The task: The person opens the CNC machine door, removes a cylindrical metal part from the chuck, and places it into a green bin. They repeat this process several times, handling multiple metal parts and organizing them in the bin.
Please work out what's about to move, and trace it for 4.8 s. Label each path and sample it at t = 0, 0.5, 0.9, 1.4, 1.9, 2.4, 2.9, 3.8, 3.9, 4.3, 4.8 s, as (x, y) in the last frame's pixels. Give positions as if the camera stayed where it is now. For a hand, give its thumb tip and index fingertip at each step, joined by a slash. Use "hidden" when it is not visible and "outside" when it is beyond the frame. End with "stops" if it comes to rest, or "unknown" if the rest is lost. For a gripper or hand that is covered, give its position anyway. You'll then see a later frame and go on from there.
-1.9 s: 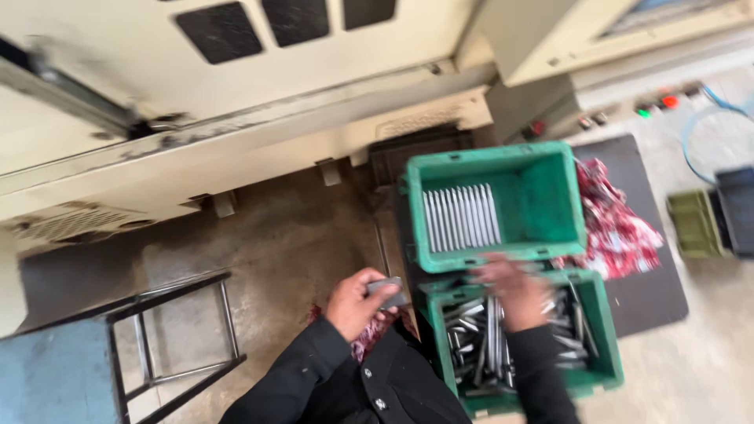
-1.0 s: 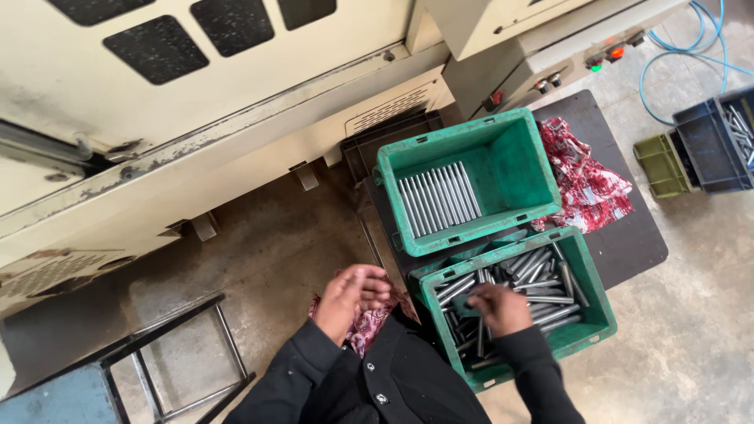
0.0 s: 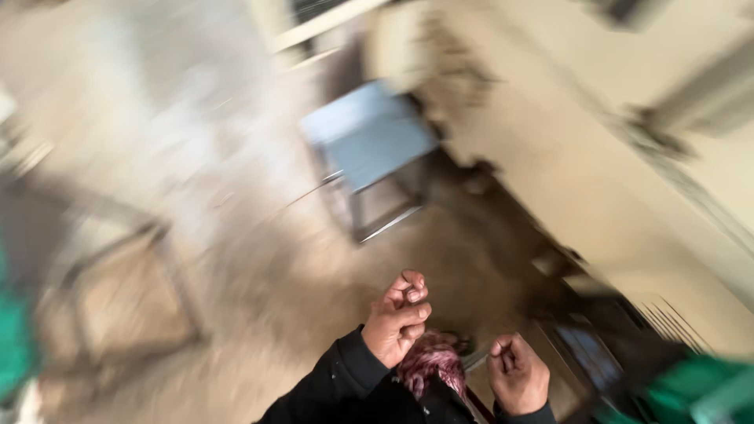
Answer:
steel rod blank: hidden hidden hidden hidden (47, 325) outside outside outside outside outside outside
steel rod blank: hidden hidden hidden hidden (51, 319) outside outside outside outside outside outside
left hand: (426, 316)/(414, 289) (187, 388)/(158, 378) outside outside outside outside outside outside outside outside outside
right hand: (496, 352)/(498, 349) (329, 310)/(322, 308) outside (24, 331)/(7, 313) (44, 342)/(61, 310) outside outside outside outside outside outside

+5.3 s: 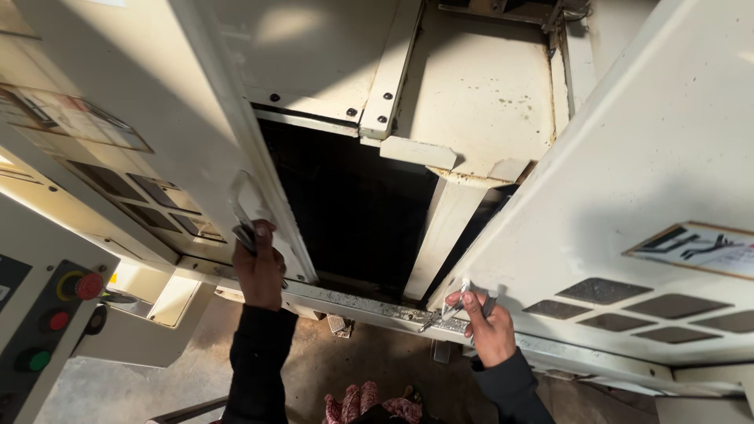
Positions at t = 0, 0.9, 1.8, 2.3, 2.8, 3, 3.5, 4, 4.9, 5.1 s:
cream sliding machine door with white handle: (147, 153) (110, 144) (125, 162) stops
cream sliding machine door with chrome handle: (630, 236) (593, 267) stops
steel rod blank: (245, 238) (197, 222) (200, 226) (200, 231) (198, 230) (197, 231) (197, 232) (198, 231) (192, 228) (190, 227)
left hand: (261, 228)/(274, 231) (212, 209)/(223, 214) (216, 212)/(226, 216) (216, 216)/(226, 218) (214, 216)/(223, 218) (213, 216)/(223, 220) (215, 216)/(224, 220) (214, 217)/(224, 219) (208, 213)/(219, 216) (206, 212)/(217, 216)

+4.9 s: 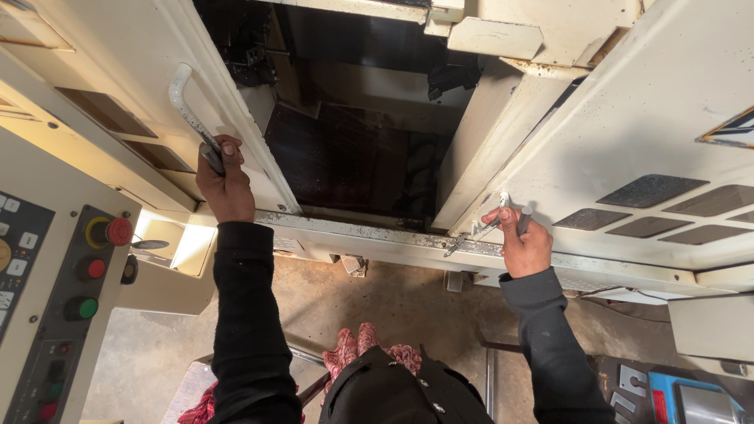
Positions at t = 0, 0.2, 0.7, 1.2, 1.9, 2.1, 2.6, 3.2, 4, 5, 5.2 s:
cream sliding machine door with chrome handle: (648, 153) (648, 153) (648, 153) (648, 153) (648, 153) (648, 153) (648, 153) (648, 153) (630, 101) (715, 95) (722, 106)
steel rod blank: (212, 159) (210, 158) (206, 156) (208, 155) (214, 155) (214, 158) (209, 158) (206, 149) (202, 147) (207, 143) (211, 143)
steel rod blank: (523, 223) (523, 224) (515, 227) (515, 228) (515, 228) (517, 228) (511, 227) (499, 215) (492, 211) (484, 207) (481, 207)
left hand: (227, 140)/(237, 146) (225, 141)/(236, 146) (222, 141)/(232, 145) (221, 139)/(230, 141) (224, 138)/(234, 142) (225, 140)/(234, 142) (220, 142)/(227, 143) (211, 133)/(218, 134) (208, 132)/(213, 132) (216, 130)/(221, 129) (220, 130)/(227, 130)
right hand: (504, 208)/(489, 218) (502, 210)/(489, 219) (493, 213)/(492, 220) (493, 211)/(487, 216) (494, 212)/(482, 219) (495, 213)/(481, 221) (490, 214)/(474, 223) (485, 203)/(475, 226) (473, 195)/(473, 221) (465, 197)/(464, 214) (462, 199)/(462, 211)

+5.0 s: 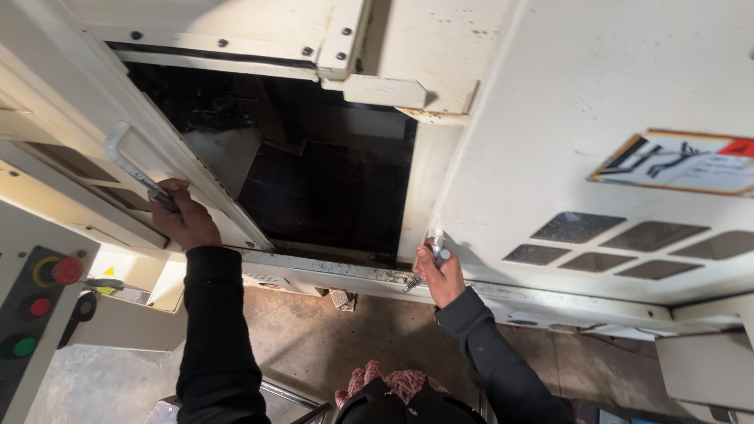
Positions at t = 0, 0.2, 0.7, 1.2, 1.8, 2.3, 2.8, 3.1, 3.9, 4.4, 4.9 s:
cream sliding machine door with chrome handle: (607, 165) (621, 175) (627, 171) (584, 171) (579, 173) (568, 176) (562, 178) (560, 176) (547, 183) stops
steel rod blank: (165, 200) (169, 200) (184, 203) (188, 204) (190, 204) (192, 204) stops
left hand: (175, 188)/(179, 187) (179, 187)/(186, 188) (193, 189)/(202, 190) (195, 188)/(202, 189) (200, 192)/(203, 190) (199, 188)/(206, 189) stops

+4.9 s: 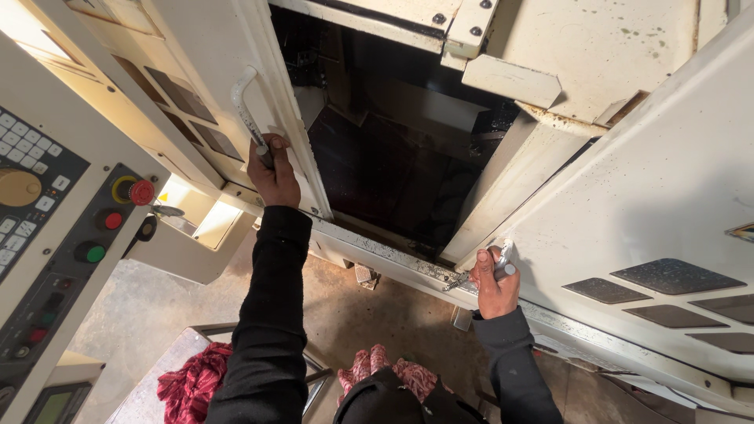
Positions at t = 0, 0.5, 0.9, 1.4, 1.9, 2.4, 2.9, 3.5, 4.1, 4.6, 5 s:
cream sliding machine door with white handle: (198, 77) (198, 77) (193, 75) (124, 33) (66, 0) stops
cream sliding machine door with chrome handle: (657, 224) (657, 224) (664, 228) (719, 311) hidden hidden hidden hidden hidden hidden hidden
steel rod blank: (265, 157) (265, 157) (257, 149) (185, 125) (229, 181) (285, 194) (327, 204) (320, 213) (328, 208) (325, 204) (310, 196)
steel rod blank: (504, 272) (504, 272) (508, 272) (693, 344) (551, 240) (446, 164) (366, 105) (339, 74) (342, 77) (341, 74) (326, 65)
shiny machined steel pin: hidden hidden hidden (325, 57) (325, 57) (330, 59) (325, 184) (308, 194) (307, 193) (304, 187) (298, 185)
left hand: (275, 139)/(282, 144) (275, 139)/(282, 144) (271, 137)/(274, 142) (199, 112)/(206, 117) (226, 162)/(235, 149) (345, 83)/(342, 88) (324, 207)/(334, 193) (316, 220)/(322, 201) (319, 221)/(325, 201) (317, 214)/(324, 195) (320, 196)/(321, 192)
right hand: (482, 250)/(484, 274) (483, 250)/(485, 275) (491, 252)/(490, 271) (711, 328)/(690, 315) (600, 273)/(595, 267) (378, 236)/(380, 226) (383, 99)/(383, 94) (335, 61)/(363, 67) (338, 60)/(367, 75) (333, 56)/(363, 66) (348, 222)/(350, 184)

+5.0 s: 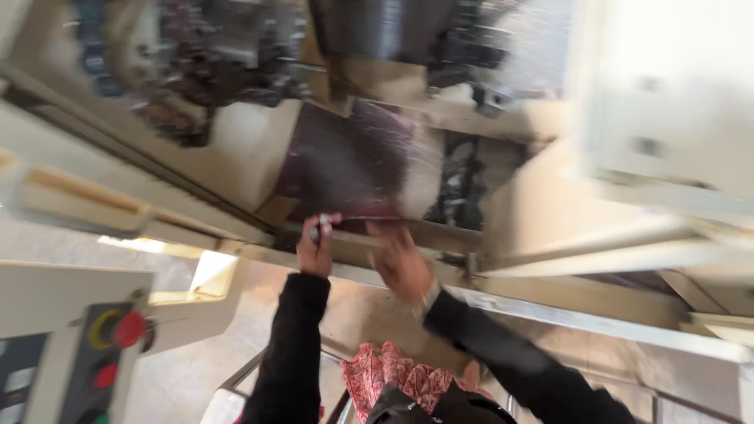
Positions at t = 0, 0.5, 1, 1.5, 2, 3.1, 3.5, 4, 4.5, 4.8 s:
steel rod blank: (323, 226) (652, 323) (681, 263) (711, 202) outside outside outside outside outside outside
shiny machined steel pin: (316, 234) (657, 317) outside (621, 209) hidden hidden hidden hidden (451, 292) (450, 291)
shiny machined steel pin: hidden outside outside (664, 249) hidden hidden hidden hidden hidden hidden
left hand: (333, 225)/(334, 219) (626, 307)/(617, 305) (747, 154)/(741, 159) (587, 210)/(591, 217) (428, 306)/(422, 299) (431, 297)/(421, 286) (432, 302)/(422, 293) (425, 309)/(415, 295) (435, 295)/(430, 286) (432, 291)/(429, 283)
right hand: (376, 254)/(372, 216) (618, 316)/(618, 307) (637, 310)/(649, 294) (667, 218)/(696, 189) (708, 152)/(675, 133) (753, 173)/(725, 144) outside outside/(753, 149) (664, 204)/(674, 205) (737, 166)/(740, 162)

